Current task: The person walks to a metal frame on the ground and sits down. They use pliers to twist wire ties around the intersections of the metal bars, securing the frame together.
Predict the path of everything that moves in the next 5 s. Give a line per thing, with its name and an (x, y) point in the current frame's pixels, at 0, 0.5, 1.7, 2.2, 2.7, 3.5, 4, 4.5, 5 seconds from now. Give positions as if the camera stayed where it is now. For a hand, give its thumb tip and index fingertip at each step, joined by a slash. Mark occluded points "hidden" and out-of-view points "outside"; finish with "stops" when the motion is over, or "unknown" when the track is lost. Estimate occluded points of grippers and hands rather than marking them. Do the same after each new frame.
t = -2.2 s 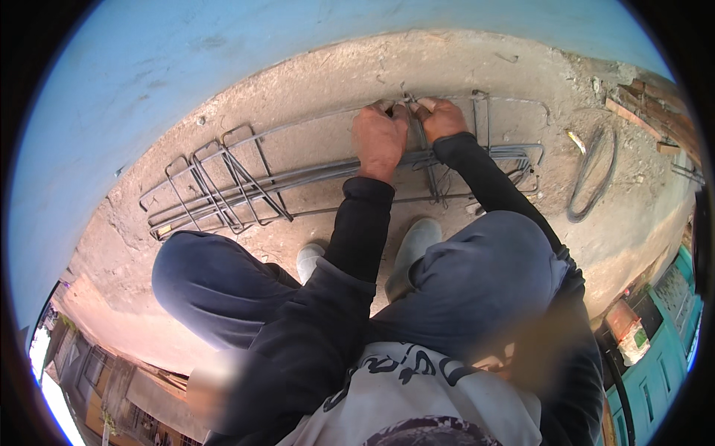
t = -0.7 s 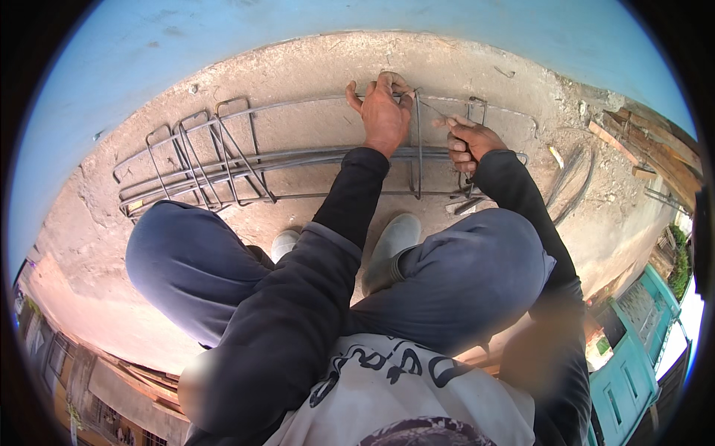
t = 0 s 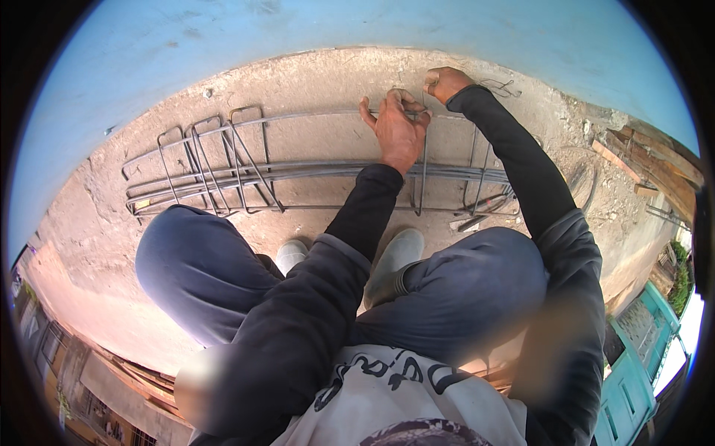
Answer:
pliers with red and black handles: (487, 205) (487, 205) (479, 207) (490, 215) (500, 214) (512, 189) (419, 124) (415, 136) (380, 155)
thin piece of tie wire: (426, 99) (428, 111) (488, 117) (498, 122) (499, 121) (457, 113) stops
left hand: (427, 112)/(412, 101) (424, 116)/(413, 106) (413, 120)/(411, 107) (417, 120)/(415, 106) (414, 120)/(408, 103) (283, 216)/(288, 205) (275, 232)/(288, 206) (252, 154)/(235, 163) (212, 164)/(202, 166)
right hand: (422, 87)/(427, 86) (435, 115)/(442, 121) (443, 214)/(469, 222) (475, 242)/(484, 240) (474, 213)/(497, 224) (502, 213)/(499, 195) (452, 148)/(442, 142) (449, 155)/(442, 154) (412, 169)/(405, 167)

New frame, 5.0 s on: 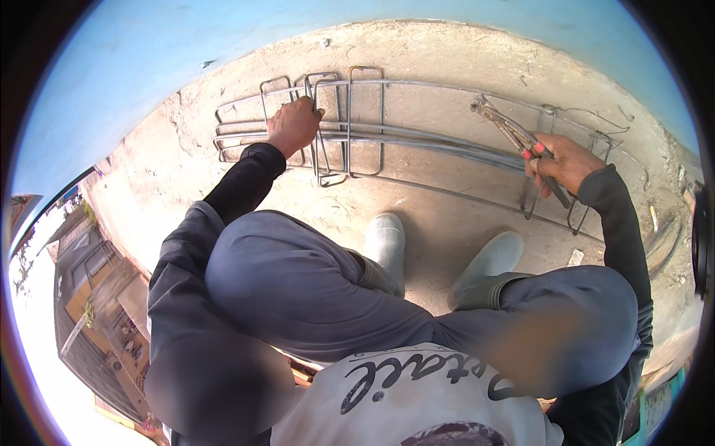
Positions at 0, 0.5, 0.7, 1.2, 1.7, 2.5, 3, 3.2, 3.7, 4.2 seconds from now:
pliers with red and black handles: (516, 136) (569, 77) (577, 84) (577, 89) (580, 98) (582, 106) (582, 114) (586, 108) (589, 112) (586, 104)
thin piece of tie wire: (592, 114) (592, 114) (592, 114) (592, 114) (571, 117) (578, 126) (583, 136) (589, 137) (602, 141) (581, 131)
left hand: (321, 113)/(308, 114) (494, 101)/(486, 79) (545, 126)/(540, 100) (539, 119)/(547, 104) (541, 117)/(551, 107) (550, 127)/(552, 110) (557, 134)/(550, 107) (558, 125)/(543, 102) (626, 182)/(627, 181) (543, 125)/(528, 101)
right hand: (536, 164)/(529, 161) (610, 96)/(588, 74) (608, 93)/(591, 79) (599, 87)/(579, 80) (602, 91)/(588, 77) (609, 120)/(617, 110) (617, 131)/(601, 97) (615, 113)/(596, 88) (611, 109)/(590, 87) (623, 115)/(594, 78)

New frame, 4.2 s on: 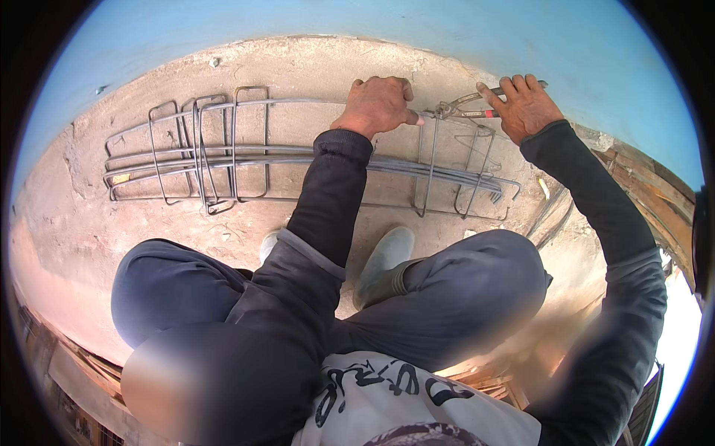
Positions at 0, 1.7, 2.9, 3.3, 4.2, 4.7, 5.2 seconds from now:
pliers with red and black handles: (471, 105) (466, 103) (472, 113) (470, 105) (479, 123) (482, 122) (483, 132)
thin piece of tie wire: (466, 133) (453, 65) (479, 131) (475, 123) (479, 104) (468, 130) (451, 123)
left hand: (426, 129)/(412, 107) (444, 131)/(425, 120) (445, 130)/(434, 119) (444, 130)/(432, 122) (444, 131)/(431, 121) (442, 130)/(431, 117) (436, 111)/(424, 102)
right hand: (509, 111)/(482, 81) (502, 102)/(490, 81) (506, 119)/(501, 99) (507, 101)/(497, 83) (514, 145)/(515, 122) (504, 126)/(514, 141) (498, 147)/(489, 143)

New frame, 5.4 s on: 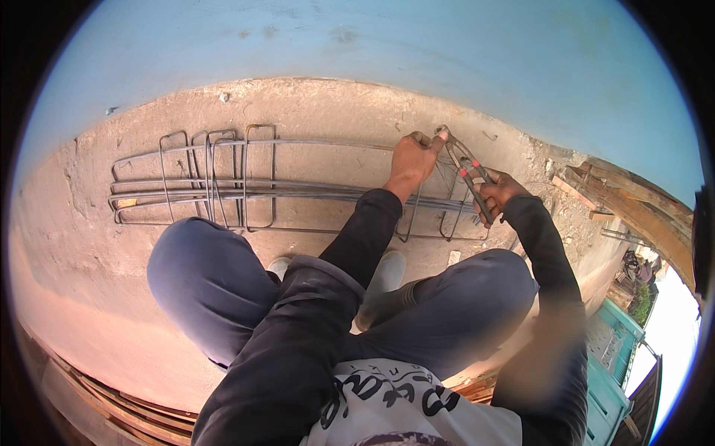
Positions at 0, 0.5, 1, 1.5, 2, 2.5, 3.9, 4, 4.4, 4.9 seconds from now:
pliers with red and black handles: (466, 166) (487, 170) (517, 202) hidden hidden hidden (476, 270) stops
thin piece of tie wire: (439, 159) (443, 124) (455, 149) (457, 125) (458, 101) (474, 101) (404, 239) (403, 237) (401, 230) (399, 231)
left hand: (436, 137)/(431, 148) (438, 127)/(441, 141) (448, 151)/(448, 163) (474, 193)/(469, 200) (455, 112)/(457, 123) (482, 118)/(480, 125) (402, 237)/(391, 234) (400, 238)/(389, 233) (401, 223)/(401, 212) (409, 225)/(410, 216)
right hand: (479, 187)/(470, 174) (488, 199)/(488, 175) (501, 215)/(505, 208) (484, 239)/(489, 237) (449, 166)/(443, 150) (471, 215)/(465, 207) (404, 251)/(402, 247) (404, 245)/(401, 242) (402, 234)/(400, 232) (397, 234)/(392, 231)

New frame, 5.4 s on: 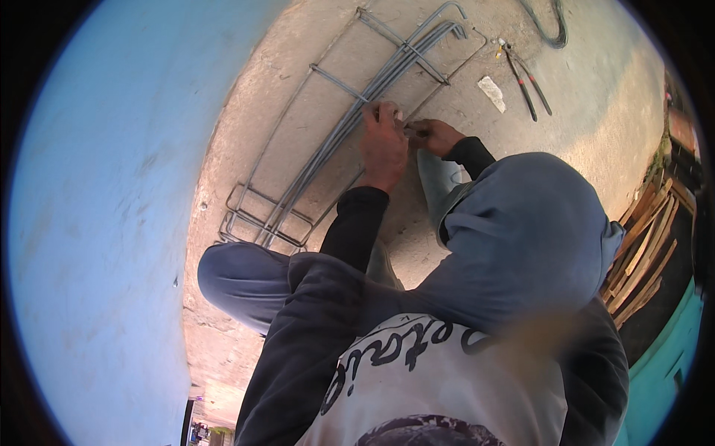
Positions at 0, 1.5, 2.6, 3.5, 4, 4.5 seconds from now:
thin piece of tie wire: (409, 127) (398, 137) (392, 135) (364, 156) (369, 184) (402, 157)
left hand: (401, 115)/(395, 109) (390, 156)/(396, 141) (400, 130)/(392, 122) (408, 128)/(404, 130) (408, 127)/(403, 133) (404, 117)/(402, 136)
right hand: (409, 137)/(406, 130) (408, 135)/(413, 129) (410, 135)/(413, 131) (420, 134)/(422, 137) (429, 136)/(424, 135) (449, 128)/(449, 127)

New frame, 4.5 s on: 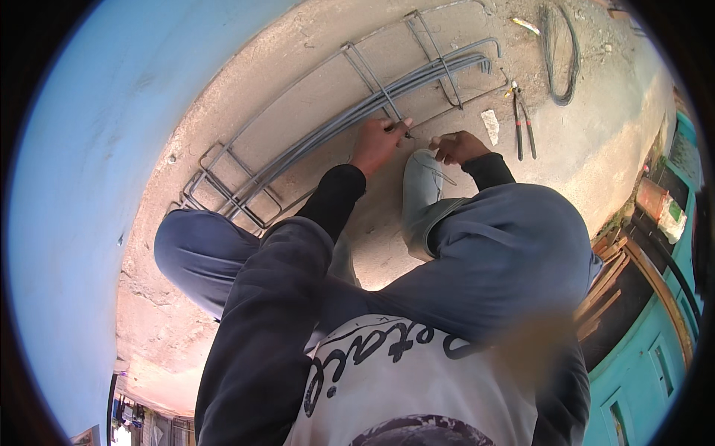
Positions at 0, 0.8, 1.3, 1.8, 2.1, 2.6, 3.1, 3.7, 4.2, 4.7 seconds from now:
pliers with red and black handles: (522, 119) (488, 109) (479, 84) (488, 103) (438, 134) (430, 139) (444, 140) (426, 135) (430, 131) (425, 139)
thin piece of tie wire: (430, 159) (437, 148) (437, 148) (437, 148) (426, 144) (418, 150) (411, 147) stops
long steel rebar frame: (335, 126) (349, 115) (332, 109) stops
left hand: (406, 123)/(397, 141) (345, 53)/(328, 52) (327, 45)/(317, 50) (390, 109)/(378, 120) (392, 102)/(385, 112) (393, 101)/(387, 115) (391, 102)/(386, 113) (389, 101)/(386, 112) stops
right hand: (442, 145)/(440, 144) (478, 101)/(474, 111) (464, 82)/(456, 85) (474, 123)/(476, 118) (455, 154)/(445, 131) (455, 160)/(441, 132) (448, 169)/(442, 142) (457, 166)/(436, 136) (468, 154)/(442, 125) (450, 164)/(438, 133)

